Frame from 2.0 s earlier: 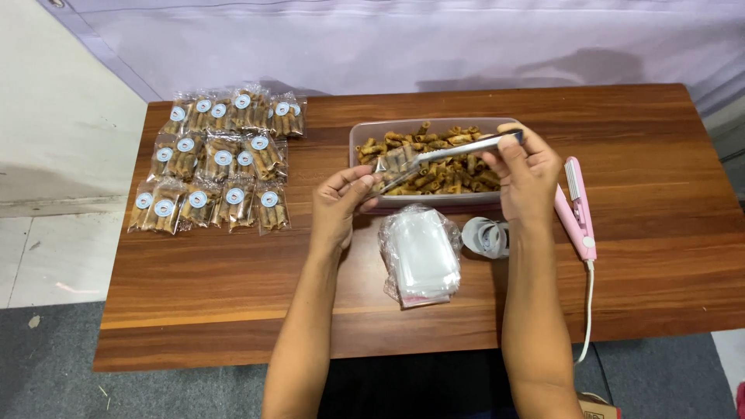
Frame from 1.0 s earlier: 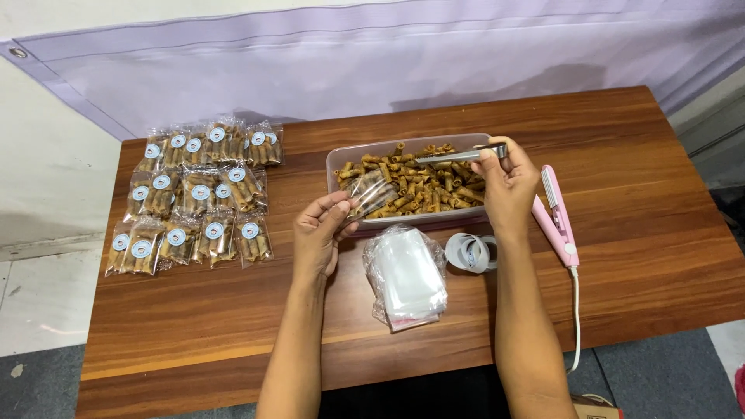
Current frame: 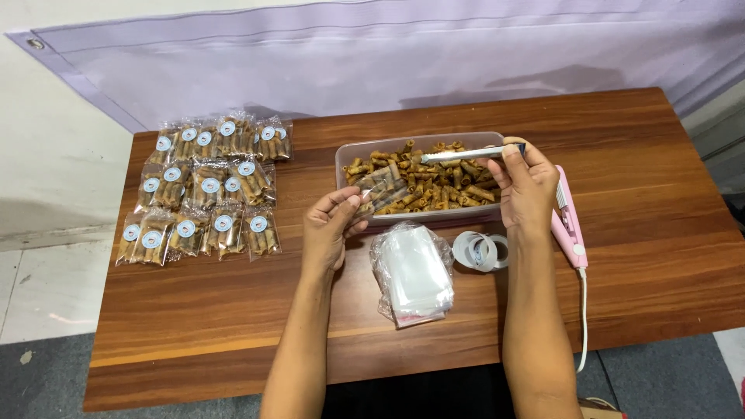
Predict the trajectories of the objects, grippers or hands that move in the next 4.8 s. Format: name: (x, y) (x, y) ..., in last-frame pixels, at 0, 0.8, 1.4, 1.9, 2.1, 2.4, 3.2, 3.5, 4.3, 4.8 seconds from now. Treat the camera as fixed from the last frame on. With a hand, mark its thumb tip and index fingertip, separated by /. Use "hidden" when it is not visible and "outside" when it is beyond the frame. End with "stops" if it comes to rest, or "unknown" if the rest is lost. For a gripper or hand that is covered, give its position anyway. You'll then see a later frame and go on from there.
metal tongs: (471, 152) (469, 160) (462, 161) (459, 163) (447, 168) (430, 175) (418, 175) (425, 173) (420, 180) (419, 183)
right hand: (508, 147)/(508, 140) (505, 150)/(500, 142) (497, 153)/(493, 144) (494, 153)/(490, 145) (480, 157)/(476, 148) (460, 162)/(456, 152) (453, 165)/(450, 156) (461, 162)/(458, 152) (452, 166)/(451, 156) (453, 167)/(450, 155)

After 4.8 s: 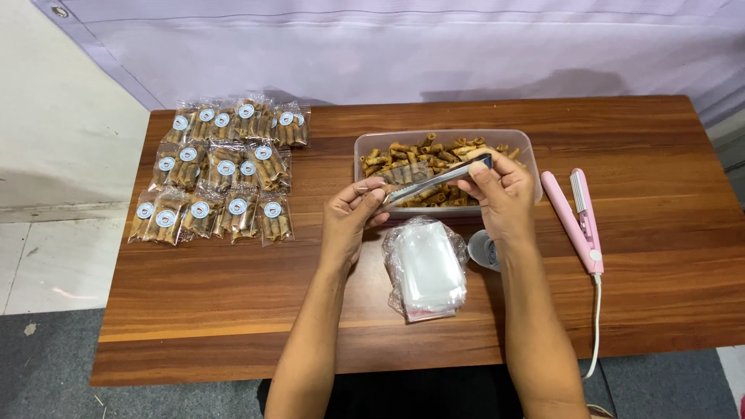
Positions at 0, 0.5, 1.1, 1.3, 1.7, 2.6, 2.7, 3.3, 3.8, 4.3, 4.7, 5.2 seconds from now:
metal tongs: (441, 177) (473, 161) (495, 145) (474, 145) (469, 145) (495, 147) (499, 146) (494, 150) (478, 153) (454, 159) (451, 158) (438, 165)
right hand: (478, 162)/(475, 150) (512, 156)/(511, 144) (518, 149)/(527, 134) (491, 154)/(502, 137) (487, 153)/(497, 136) (532, 147)/(535, 139) (538, 148)/(538, 141) (535, 149)/(530, 141) (516, 152)/(513, 144) (492, 156)/(489, 148) (489, 157)/(487, 149) (476, 164)/(474, 154)

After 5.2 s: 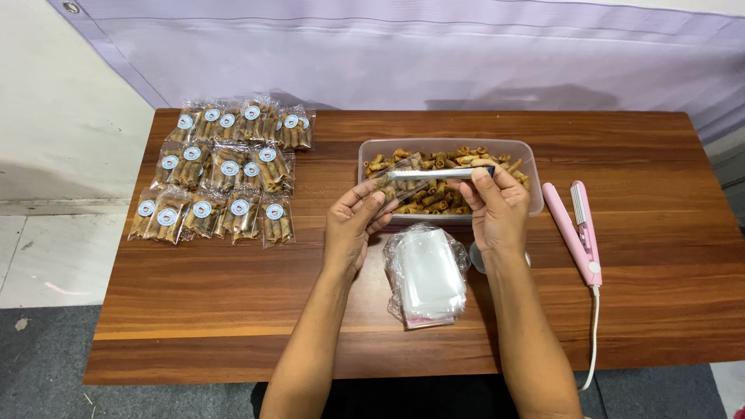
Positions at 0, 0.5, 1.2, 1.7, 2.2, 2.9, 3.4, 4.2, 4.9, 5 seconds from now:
metal tongs: (441, 173) (455, 171) (446, 176) (507, 160) (520, 166) (506, 173) (510, 164) (492, 167) (481, 172) (479, 173)
small clear unlabelled bag of snack rolls: (397, 185) (401, 185) (398, 188) (388, 176) (384, 177) (388, 178) (384, 177) (400, 187) stops
left hand: (380, 196)/(378, 182) (381, 196)/(379, 183) (380, 195)/(382, 182) (365, 190)/(367, 179) (366, 190)/(366, 177) (367, 191)/(368, 179) (365, 189)/(366, 177) (380, 195)/(378, 182) stops
right hand: (479, 173)/(477, 164) (493, 169)/(492, 157) (483, 172)/(483, 161) (549, 161)/(546, 151) (533, 173)/(539, 158) (508, 182)/(510, 164) (528, 172)/(534, 157) (533, 165)/(530, 157) (521, 167)/(518, 159) (518, 168)/(515, 158)

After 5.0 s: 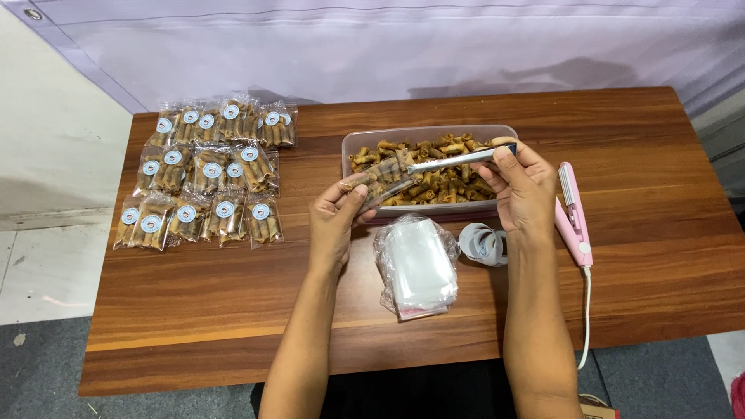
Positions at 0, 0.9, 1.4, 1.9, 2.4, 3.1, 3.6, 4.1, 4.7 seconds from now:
metal tongs: (462, 158) (453, 164) (448, 166) (446, 166) (441, 167) (446, 165) (449, 163) (446, 164) (452, 165)
right hand: (500, 151)/(497, 142) (490, 154)/(490, 142) (482, 153)/(482, 142) (481, 158)/(485, 143) (478, 157)/(474, 149) (484, 156)/(485, 143) (488, 155)/(491, 141) (485, 156)/(486, 143) (491, 156)/(493, 140)

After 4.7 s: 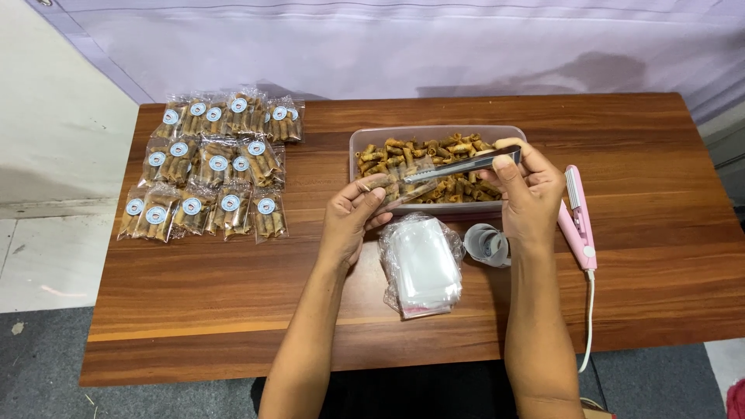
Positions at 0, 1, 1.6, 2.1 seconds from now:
metal tongs: (461, 165) (488, 149) (479, 146) (489, 148)
small clear unlabelled bag of snack rolls: (398, 183) (378, 168) stops
left hand: (380, 191)/(381, 176) (356, 182)/(358, 168) (352, 181)/(354, 168) (361, 184)/(357, 167)
right hand: (501, 157)/(503, 141) (530, 146)/(532, 134) (499, 149)/(510, 132) (509, 150)/(514, 136)

